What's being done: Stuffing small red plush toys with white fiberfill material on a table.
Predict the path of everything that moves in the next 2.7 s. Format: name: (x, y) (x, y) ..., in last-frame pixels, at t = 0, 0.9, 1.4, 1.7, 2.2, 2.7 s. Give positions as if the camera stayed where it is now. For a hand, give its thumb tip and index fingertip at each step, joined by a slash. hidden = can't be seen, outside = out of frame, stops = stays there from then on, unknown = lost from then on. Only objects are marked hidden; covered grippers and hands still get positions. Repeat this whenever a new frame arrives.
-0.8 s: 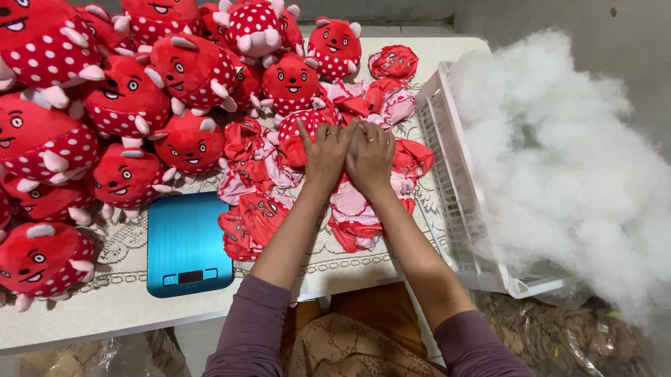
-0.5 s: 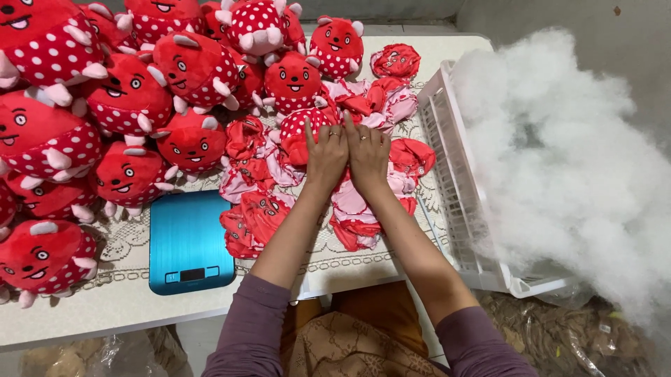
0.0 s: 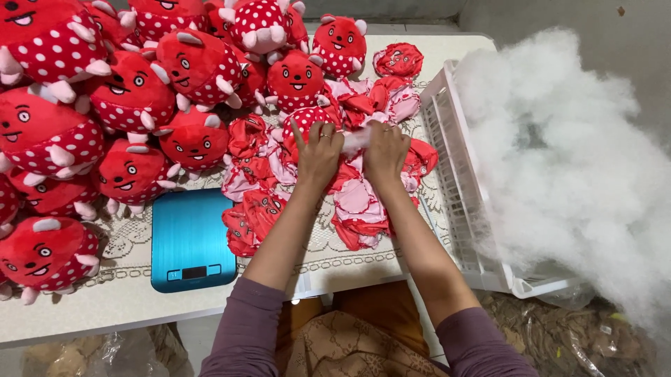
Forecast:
white fiberfill tuft: (358, 139) (387, 141) stops
small white fiberfill wad: hidden (338, 127) (335, 128) (334, 129) (331, 131) (317, 143)
left hand: (337, 137)/(336, 139) (312, 143)/(298, 116) (307, 140)/(302, 123) (306, 141)/(300, 126) (310, 143)/(304, 120) (309, 144)/(291, 120)
right hand: (372, 140)/(368, 126) (339, 137)/(337, 116) (312, 151)/(311, 139) (312, 135)/(300, 121) (323, 128)/(328, 116) (315, 139)/(315, 127)

